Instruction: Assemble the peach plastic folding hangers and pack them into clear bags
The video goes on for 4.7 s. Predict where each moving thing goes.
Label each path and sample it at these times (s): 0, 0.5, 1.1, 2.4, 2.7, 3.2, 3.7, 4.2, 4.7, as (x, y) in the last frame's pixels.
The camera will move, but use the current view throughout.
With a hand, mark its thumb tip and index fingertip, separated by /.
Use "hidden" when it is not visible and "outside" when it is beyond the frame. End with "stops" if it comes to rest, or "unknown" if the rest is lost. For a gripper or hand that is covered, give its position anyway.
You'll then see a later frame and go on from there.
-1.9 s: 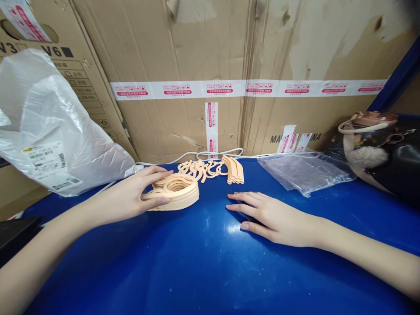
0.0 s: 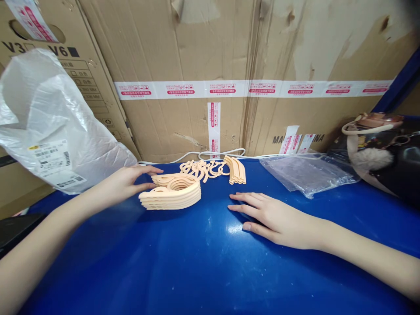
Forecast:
curved peach hanger arm: hidden hidden hidden hidden hidden hidden hidden (266, 187) (243, 229)
curved peach hanger arm: hidden hidden hidden hidden hidden hidden hidden (267, 184) (245, 222)

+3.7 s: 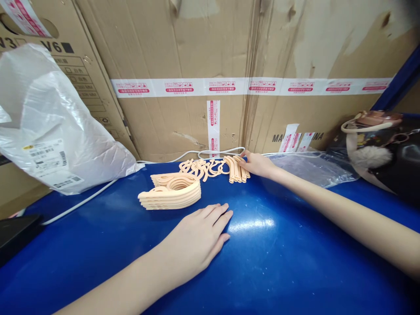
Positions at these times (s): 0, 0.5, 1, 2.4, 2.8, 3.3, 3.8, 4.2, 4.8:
curved peach hanger arm: hidden (266, 186) (244, 228) (248, 240) stops
curved peach hanger arm: hidden (268, 182) (245, 221) (245, 232) (245, 232) (243, 230) stops
peach hanger hook: hidden hidden hidden (213, 169) (212, 167) (243, 205) (252, 206) stops
left hand: (229, 234)/(234, 215) (229, 231)/(235, 206) (224, 228)/(223, 228) (228, 243)/(220, 241) (228, 242)/(219, 240) (229, 240)/(215, 240) (230, 241)/(215, 239) (223, 230)/(207, 223) (189, 164)/(183, 164)

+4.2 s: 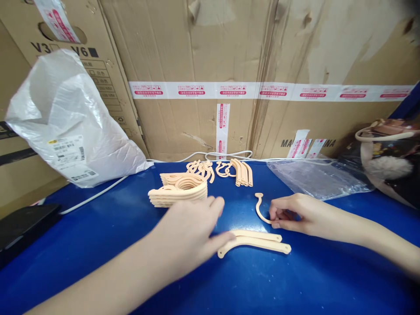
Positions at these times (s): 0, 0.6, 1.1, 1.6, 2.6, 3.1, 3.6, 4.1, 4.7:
notched peach hanger end piece: hidden hidden (194, 167) (204, 148) (234, 206) (228, 204) (232, 200) (233, 199) (235, 198)
left hand: (231, 232)/(215, 224) (196, 165)/(190, 165) (196, 165)/(193, 165) (209, 140)/(209, 140) (228, 215)/(239, 199) (211, 218)/(222, 215) (224, 224)/(230, 208) (234, 230)/(231, 206) (237, 233)/(234, 205)
right hand: (270, 223)/(278, 226) (272, 219)/(275, 222) (272, 218)/(273, 219) (272, 217)/(274, 218) (243, 204)/(247, 202) (242, 204)/(240, 204) (248, 199)/(244, 199) (266, 199)/(256, 199) (265, 199)/(256, 197)

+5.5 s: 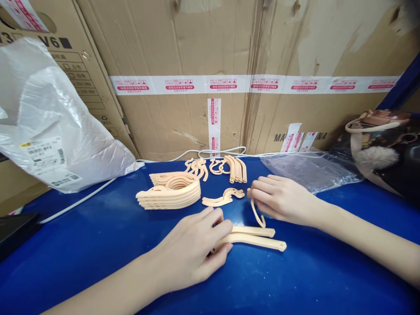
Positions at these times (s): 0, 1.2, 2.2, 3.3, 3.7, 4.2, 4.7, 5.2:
curved peach hanger arm: (250, 240) (260, 249) (199, 230) (217, 221) (214, 220) (212, 222) stops
peach hanger hook: (255, 211) (253, 190) (254, 191) (251, 192) (250, 194) (253, 192) stops
left hand: (226, 243)/(218, 248) (236, 238)/(229, 238) (214, 236)/(214, 240) (226, 224)/(233, 229) (229, 230)/(237, 221) (225, 227)/(235, 220) (218, 225)/(233, 217) (210, 232)/(232, 217)
right hand: (253, 200)/(251, 201) (243, 205)/(242, 207) (243, 207)/(240, 209) (245, 203)/(238, 188) (244, 206)/(235, 190) (246, 206)/(235, 186) (245, 205)/(237, 175) (243, 207)/(235, 178)

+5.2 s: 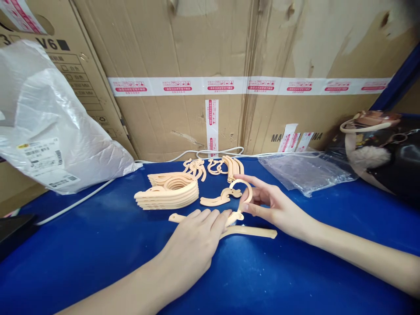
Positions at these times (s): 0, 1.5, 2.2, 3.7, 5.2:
curved peach hanger arm: (207, 222) (205, 250) (207, 261) (200, 261) (194, 236)
curved peach hanger arm: (245, 231) (252, 214) (254, 225) (252, 230) (251, 210)
peach hanger hook: (249, 191) (228, 187) (237, 196) (231, 197) (238, 204)
left hand: (208, 231)/(230, 216) (234, 210)/(239, 220) (243, 222)/(247, 225) (237, 218)/(239, 221) (234, 237)/(226, 241)
right hand: (240, 206)/(232, 177) (248, 222)/(254, 230) (251, 232)/(243, 225) (250, 236)/(237, 223) (247, 236)/(245, 208)

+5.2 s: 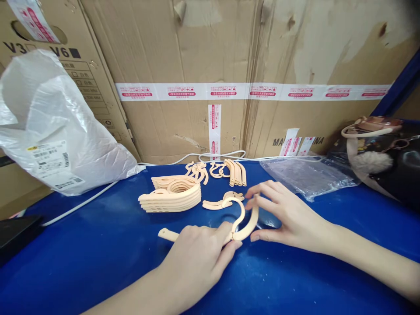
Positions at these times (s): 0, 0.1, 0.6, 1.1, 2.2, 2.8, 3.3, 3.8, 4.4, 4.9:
curved peach hanger arm: (197, 240) (197, 241) (250, 254) (268, 228) (260, 233) (258, 232) (256, 235) (255, 236) (255, 237) (248, 220)
curved peach hanger arm: (254, 214) (241, 207) (252, 204) (263, 202) (262, 196) (261, 192) (261, 196) (259, 203) (257, 202) (246, 184)
peach hanger hook: (241, 208) (239, 210) (244, 213) (262, 213) (257, 208) (256, 205) (255, 208) (253, 213) (252, 213) (240, 194)
notched peach hanger end piece: (223, 201) (223, 201) (223, 201) (227, 200) (222, 212) (224, 211) (221, 214) (220, 214) (220, 214) (222, 211)
left hand: (237, 241)/(229, 245) (236, 239)/(227, 244) (243, 257)/(237, 260) (242, 243)/(234, 204) (221, 214)/(221, 211) (231, 225)/(229, 245) (235, 235)/(226, 239) (235, 239)/(225, 242) (239, 241)/(226, 248) (230, 231)/(227, 234)
right hand: (250, 241)/(248, 213) (250, 234)/(242, 205) (259, 210)/(256, 215) (271, 200)/(266, 201) (253, 236)/(252, 233) (255, 236)/(241, 227) (254, 239)/(241, 233) (252, 242)/(246, 247) (252, 243)/(245, 248) (260, 214)/(256, 213)

